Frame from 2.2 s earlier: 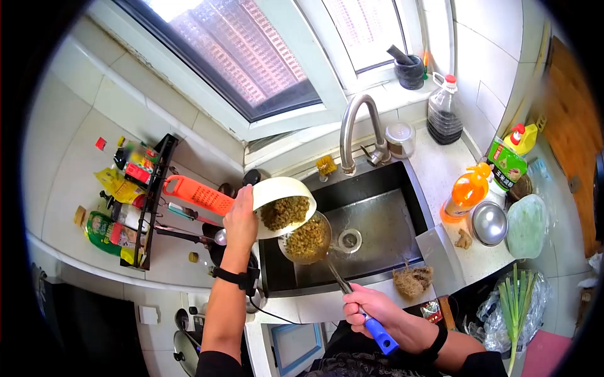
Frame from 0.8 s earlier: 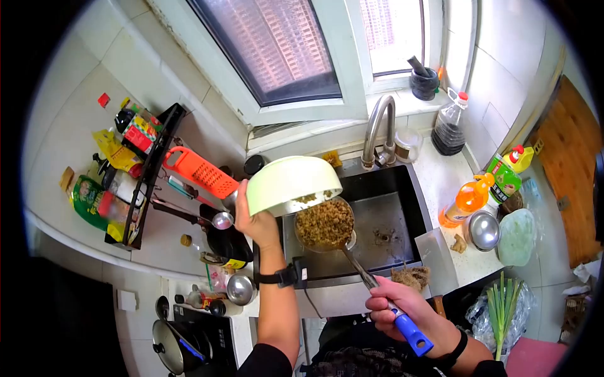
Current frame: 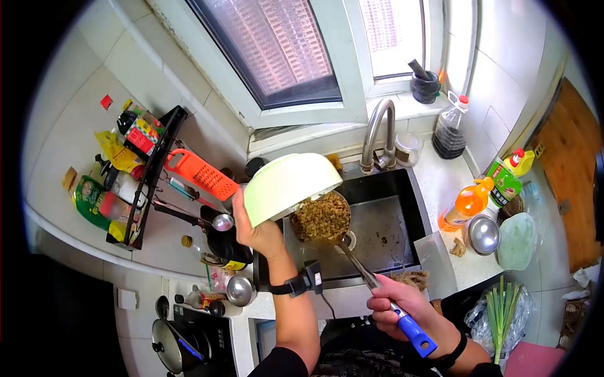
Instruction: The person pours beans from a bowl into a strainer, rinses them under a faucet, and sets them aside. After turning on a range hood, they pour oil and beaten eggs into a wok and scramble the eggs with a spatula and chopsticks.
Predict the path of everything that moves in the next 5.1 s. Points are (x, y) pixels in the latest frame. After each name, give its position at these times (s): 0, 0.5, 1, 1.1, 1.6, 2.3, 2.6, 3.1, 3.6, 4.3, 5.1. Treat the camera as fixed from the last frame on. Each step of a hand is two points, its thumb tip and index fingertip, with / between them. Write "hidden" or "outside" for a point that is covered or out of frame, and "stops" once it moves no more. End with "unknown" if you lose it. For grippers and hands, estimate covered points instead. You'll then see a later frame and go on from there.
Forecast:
pale green bowl with white interior: (292, 187) (294, 190) (280, 207) (282, 213) (313, 229) (340, 235) (350, 237) (363, 220) stops
metal strainer with blue handle: (321, 218) (323, 224) (335, 233) (343, 235) (367, 229) (369, 219) (382, 218) (392, 213) (394, 216) (394, 221) (389, 217)
chopped beans: (322, 216) (323, 222) (335, 232) (343, 234) (367, 227) (369, 217) (382, 216) (393, 211) (394, 214) (394, 219) (389, 215)
left hand: (250, 200)/(241, 188) (252, 199)/(243, 189) (255, 220)/(249, 211) (263, 228)/(258, 220) (293, 243)/(292, 237) (322, 243)/(319, 238) (333, 244)/(330, 241) (348, 177)/(349, 166) (371, 156)/(378, 148) (363, 166)/(367, 158) (362, 165)/(365, 155)
right hand: (373, 290)/(373, 280) (376, 294)/(374, 282) (391, 298)/(385, 290) (395, 297)/(391, 288) (404, 294)/(404, 282) (401, 288)/(398, 274) (415, 286)/(410, 273) (427, 281)/(420, 268) (430, 284)/(422, 271) (430, 286)/(428, 280) (428, 279)/(420, 270)

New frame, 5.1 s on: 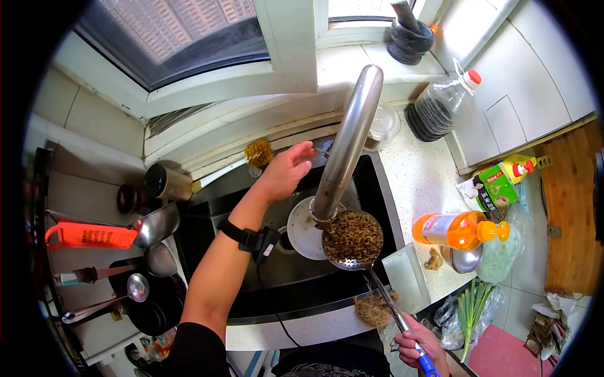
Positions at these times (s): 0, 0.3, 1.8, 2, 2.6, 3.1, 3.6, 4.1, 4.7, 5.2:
pale green bowl with white interior: (311, 229) (311, 229) (311, 229) (311, 229) (315, 225) (280, 234) (253, 243) (241, 252) (223, 251) (216, 252)
metal strainer with blue handle: (352, 239) (352, 239) (357, 246) (355, 247) (351, 247) (338, 240) (321, 257) (309, 263) (278, 274) (265, 274)
chopped beans: (352, 237) (352, 236) (357, 243) (355, 245) (351, 244) (338, 236) (321, 253) (308, 259) (279, 271) (266, 272)
left hand: (309, 168)/(313, 147) (311, 167)/(313, 148) (321, 149)/(329, 139) (298, 165)/(306, 157) (304, 244)/(305, 237) (267, 257)/(270, 247) (247, 269)/(250, 257) (237, 277)/(237, 262) (213, 273)/(206, 256) (199, 268)/(184, 248)
right hand: (407, 333)/(395, 312) (405, 330)/(395, 309) (404, 338)/(397, 318) (403, 342)/(397, 320) (399, 343)/(397, 321) (404, 337)/(391, 310) (389, 336)/(378, 314) (375, 332)/(368, 312) (342, 329)/(335, 311) (326, 330)/(317, 315)

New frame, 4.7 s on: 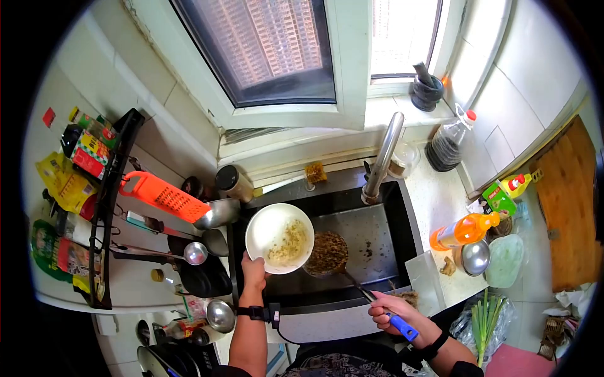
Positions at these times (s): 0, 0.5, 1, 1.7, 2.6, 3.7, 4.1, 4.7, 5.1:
pale green bowl with white interior: (279, 238) (277, 232) (280, 225) (278, 229) (273, 242) (278, 253) stops
metal strainer with blue handle: (326, 255) (322, 255) (315, 259) (279, 281) (317, 255) (320, 234) (330, 229) (363, 252) (373, 257)
chopped beans: (327, 253) (323, 253) (315, 258) (280, 281) (317, 255) (320, 234) (330, 228) (363, 248) (373, 254)
left hand: (262, 260)/(258, 246) (253, 251)/(244, 233) (254, 241)/(240, 224) (246, 246)/(235, 234) (264, 267)/(257, 255) (276, 272)/(274, 267) (270, 259)/(259, 257) (364, 279)/(363, 256) (361, 282)/(364, 261)
right hand: (372, 303)/(366, 293) (360, 301)/(352, 293) (358, 303)/(354, 294) (359, 306)/(364, 310) (396, 316)/(392, 305) (372, 293)/(370, 283) (376, 301)/(371, 288) (386, 347)/(377, 328) (385, 351)/(377, 330)

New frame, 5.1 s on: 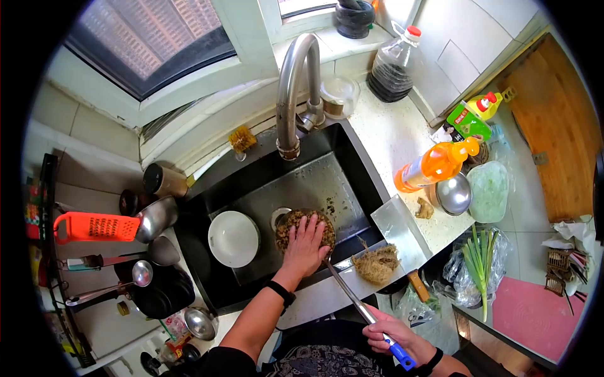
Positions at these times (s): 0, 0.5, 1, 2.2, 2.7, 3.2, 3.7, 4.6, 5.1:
metal strainer with blue handle: (305, 237) (304, 234) (301, 236) (304, 223) (293, 197) (289, 198) stops
chopped beans: (304, 232) (303, 229) (295, 233) (304, 222) (293, 197) stops
left hand: (326, 249)/(322, 224) (327, 248)/(322, 222) (342, 248)/(336, 221) (232, 225)/(256, 214) (225, 238)/(248, 229) (219, 243)/(243, 235) (203, 259)/(227, 274) (287, 333)/(280, 322) outside
right hand: (370, 330)/(356, 305) (366, 330)/(353, 306) (366, 336)/(353, 310) (348, 290)/(341, 279) (316, 247)/(322, 253) (316, 272)/(326, 253) (348, 285)/(354, 264) (313, 373)/(300, 360) outside

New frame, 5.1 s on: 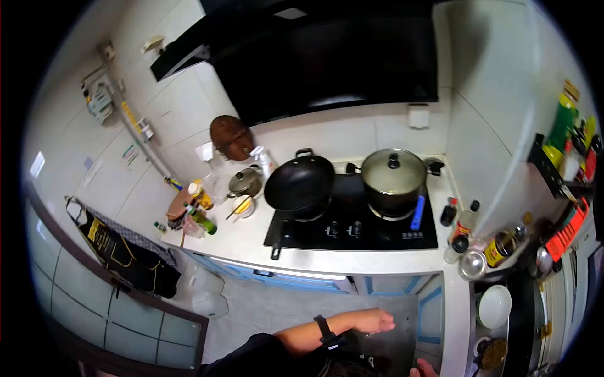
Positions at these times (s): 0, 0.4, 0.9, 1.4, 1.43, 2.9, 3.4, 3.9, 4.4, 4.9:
small glass pot lid: (244, 180) (244, 180) (244, 180) (244, 180) (244, 180) (227, 173) (226, 178) (228, 178) (235, 166) (241, 165)
small metal oil ladle: hidden hidden hidden hidden hidden (227, 174) (222, 168) (202, 159) (209, 146) (247, 160)
left hand: (392, 328)/(384, 330) (300, 309)/(307, 307) (201, 233)/(203, 235) (210, 184)/(210, 185) (212, 183)/(212, 184) (219, 171)/(221, 170) (220, 179)/(220, 177) (222, 178)/(226, 175) (228, 166)/(233, 163) (234, 166)/(240, 161)
right hand: (415, 369)/(419, 361) (331, 337)/(336, 326) (231, 262)/(237, 258) (224, 228)/(231, 228) (224, 226)/(231, 226) (237, 171)/(241, 172) (236, 164)/(238, 166) (220, 151)/(221, 154) (227, 141)/(230, 145) (261, 158)/(268, 165)

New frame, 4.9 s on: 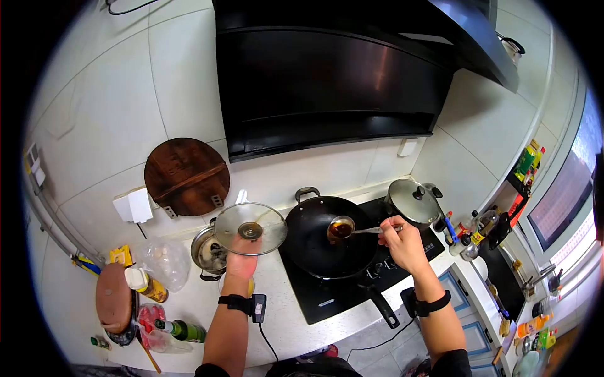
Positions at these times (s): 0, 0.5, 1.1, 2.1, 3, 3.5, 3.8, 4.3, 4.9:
small glass pot lid: (250, 229) (235, 234) (208, 239) (211, 243) stops
small metal oil ladle: (342, 228) (348, 205) (303, 215) (225, 267) (224, 272) (224, 272) (224, 272) hidden hidden
left hand: (246, 234)/(248, 224) (234, 242)/(233, 229) (204, 245)/(206, 236) (206, 239)/(205, 235) (224, 291)/(220, 286) (303, 332)/(308, 328) (355, 318)/(358, 314) (372, 313)/(373, 312) (381, 325)/(370, 311)
right hand: (386, 221)/(384, 229) (413, 209)/(405, 212) (370, 212)/(365, 218) (225, 279)/(231, 268) (244, 318)/(240, 304) (374, 310)/(385, 299) (355, 317)/(360, 312) (459, 255)/(470, 219) (448, 69)/(468, 1)

